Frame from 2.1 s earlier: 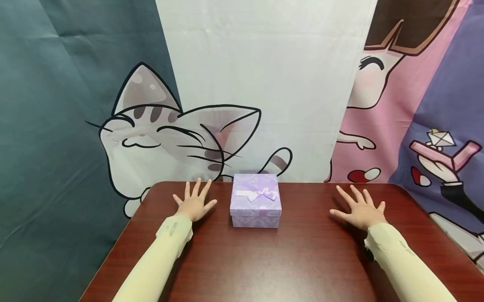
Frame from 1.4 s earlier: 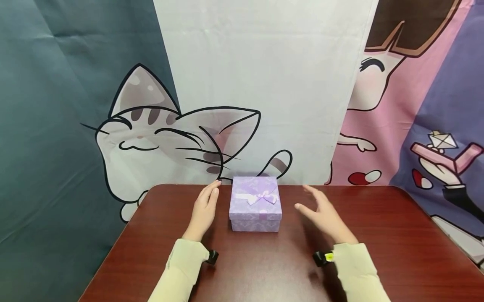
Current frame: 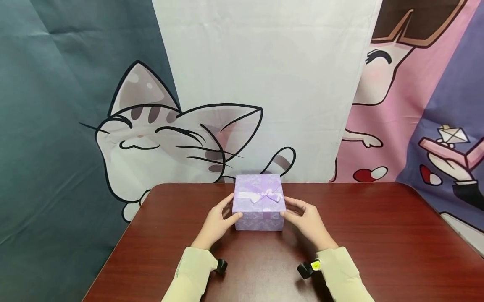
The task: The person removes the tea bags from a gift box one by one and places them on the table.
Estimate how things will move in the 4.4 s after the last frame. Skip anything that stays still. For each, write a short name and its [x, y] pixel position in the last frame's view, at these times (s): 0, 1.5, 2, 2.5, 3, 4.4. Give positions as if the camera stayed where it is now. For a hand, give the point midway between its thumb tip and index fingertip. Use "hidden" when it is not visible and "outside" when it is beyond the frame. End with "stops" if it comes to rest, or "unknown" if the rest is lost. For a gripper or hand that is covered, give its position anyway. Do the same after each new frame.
purple gift box lid with bow: [259, 195] [254, 180] [234, 178] [207, 183] [195, 193] [206, 205]
left hand: [237, 203] [227, 188] [203, 185] [175, 186] [165, 195] [180, 208]
right hand: [282, 206] [281, 193] [259, 195] [227, 196] [211, 205] [217, 217]

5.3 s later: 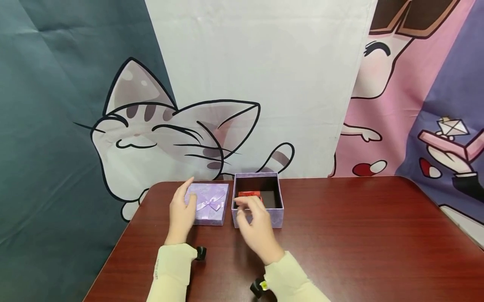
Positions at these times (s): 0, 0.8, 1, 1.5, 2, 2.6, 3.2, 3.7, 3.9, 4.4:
left hand: [192, 186] [237, 199] stops
right hand: [236, 206] [260, 184] [257, 186] [256, 192] [257, 197] [256, 194] [254, 191] [253, 191] [251, 190] [257, 181]

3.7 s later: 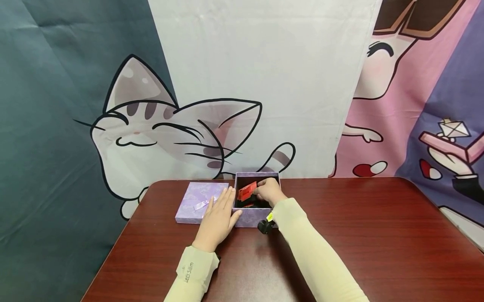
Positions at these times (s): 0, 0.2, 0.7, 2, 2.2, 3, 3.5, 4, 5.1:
red and black tea bag: [249, 194] [248, 192] [252, 185] [300, 181] [302, 183] [298, 200] stops
right hand: [254, 190] [252, 189] [258, 181] [313, 178] [316, 179] [310, 196] [309, 198] [306, 190] [265, 191]

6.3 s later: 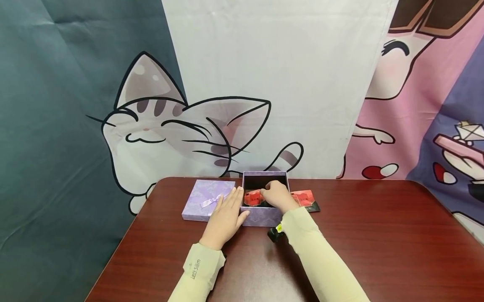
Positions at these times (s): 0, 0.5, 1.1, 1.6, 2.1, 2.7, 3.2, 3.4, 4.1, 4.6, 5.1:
red and black tea bag: [255, 199] [256, 198] [256, 196] [254, 193] [261, 188] [281, 183] [302, 180] [311, 181] [331, 190] [331, 199] [327, 200]
right hand: [264, 190] [262, 193] [261, 192] [260, 188] [270, 184] [293, 180] [316, 177] [324, 177] [343, 184] [341, 193] [340, 198]

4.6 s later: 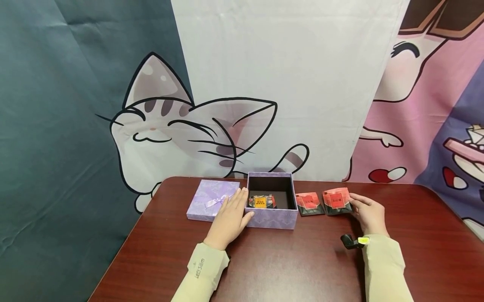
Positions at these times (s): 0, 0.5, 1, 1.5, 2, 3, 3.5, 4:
right hand: [347, 196] [346, 201] [348, 200] [334, 189] [310, 188] [273, 186] [269, 194] [269, 194]

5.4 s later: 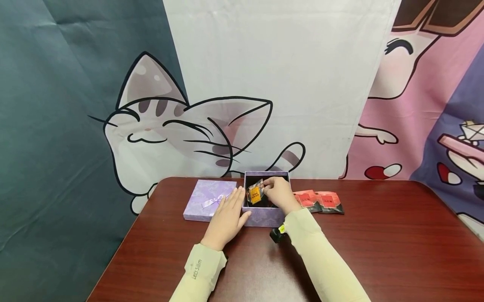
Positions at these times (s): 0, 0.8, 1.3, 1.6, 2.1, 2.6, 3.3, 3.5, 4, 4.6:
dark tea bag with yellow label: [256, 194] [261, 189] [284, 179] [306, 176] [336, 179] [353, 189] [356, 200] [356, 201] [355, 203] hidden
right hand: [263, 188] [270, 180] [295, 172] [318, 168] [351, 172] [367, 182] [367, 195] [367, 195] [368, 192] [333, 179]

